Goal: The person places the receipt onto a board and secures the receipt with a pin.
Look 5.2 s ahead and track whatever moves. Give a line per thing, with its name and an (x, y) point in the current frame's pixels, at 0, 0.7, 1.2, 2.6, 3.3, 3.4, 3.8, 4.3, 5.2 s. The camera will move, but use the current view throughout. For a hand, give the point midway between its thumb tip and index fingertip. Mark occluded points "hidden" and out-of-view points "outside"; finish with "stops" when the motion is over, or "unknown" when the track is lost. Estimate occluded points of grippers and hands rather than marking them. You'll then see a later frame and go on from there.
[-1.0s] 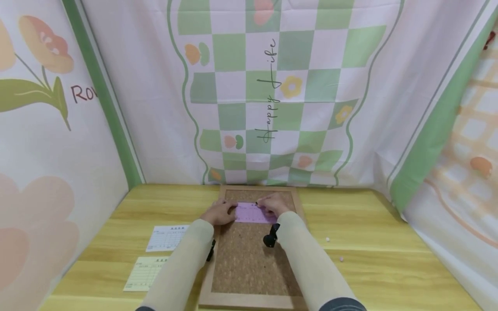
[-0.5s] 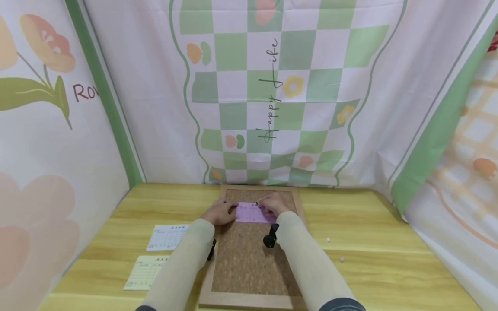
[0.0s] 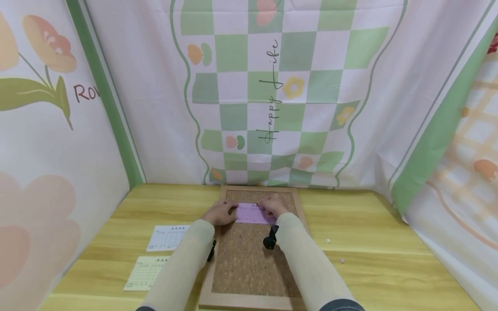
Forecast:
right hand: (269, 206) (270, 207) (272, 208) (269, 206) (270, 205) (270, 205) (275, 204) (286, 203) (306, 210)

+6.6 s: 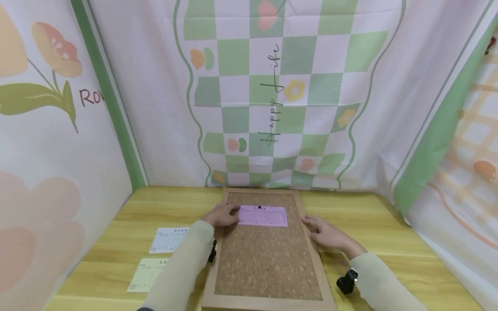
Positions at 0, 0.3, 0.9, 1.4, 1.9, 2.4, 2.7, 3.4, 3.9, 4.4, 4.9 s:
left hand: (250, 211) (249, 211) (246, 211) (235, 210) (221, 213) (205, 218) (196, 222) (180, 236) (177, 238) stops

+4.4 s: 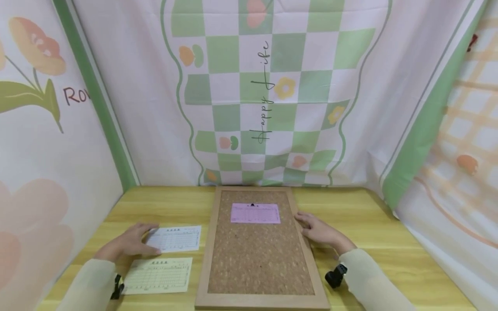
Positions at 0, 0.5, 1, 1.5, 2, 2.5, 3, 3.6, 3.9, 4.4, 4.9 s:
white paper receipt: (173, 239) (173, 239) (173, 239) (173, 237) (172, 237) (171, 237) (172, 233) (171, 230) (171, 229) (172, 225) (174, 220)
left hand: (170, 239) (169, 240) (169, 239) (170, 239) (167, 237) (166, 232) (168, 229) (167, 223) (167, 220) (166, 215) (169, 211)

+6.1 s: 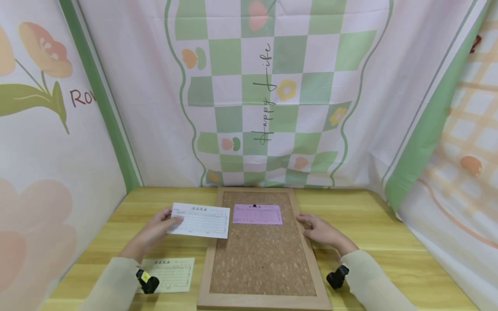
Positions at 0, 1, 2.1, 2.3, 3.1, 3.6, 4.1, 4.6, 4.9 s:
white paper receipt: (199, 220) (220, 221) (236, 225) (238, 225) (244, 226) (247, 229) (250, 229) (253, 230) (254, 231)
left hand: (193, 212) (214, 214) (230, 215) (232, 217) (236, 217) (239, 219) (237, 223) (238, 225) (239, 227)
right hand: (310, 225) (307, 222) (301, 218) (299, 217) (285, 224) (284, 231) (286, 231) (289, 231) (291, 231)

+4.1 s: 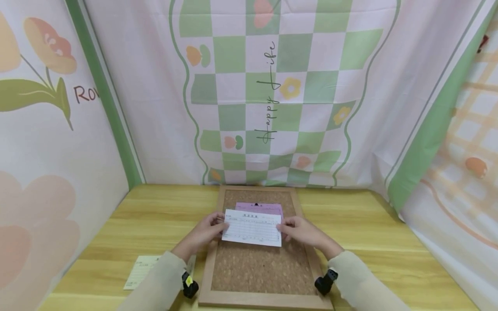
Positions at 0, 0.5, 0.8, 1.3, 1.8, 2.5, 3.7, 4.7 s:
white paper receipt: (252, 228) (255, 228) (256, 229) (258, 232) (258, 234) (259, 236) stops
left hand: (239, 221) (240, 224) (241, 225) (243, 230) (243, 232) stops
right hand: (288, 230) (291, 230) (293, 230) (295, 233) (295, 235) stops

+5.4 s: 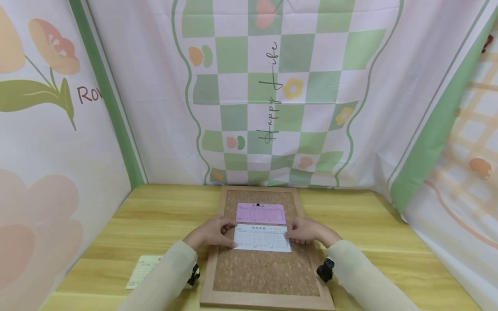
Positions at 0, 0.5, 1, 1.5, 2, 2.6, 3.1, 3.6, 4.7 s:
pale pink push pin: hidden hidden hidden (328, 240) (328, 240) (328, 240) (326, 240) (326, 239) (320, 232)
right hand: (299, 237) (304, 229) (311, 225) (320, 227) (331, 232) (337, 237) (337, 240) (337, 239) (329, 234)

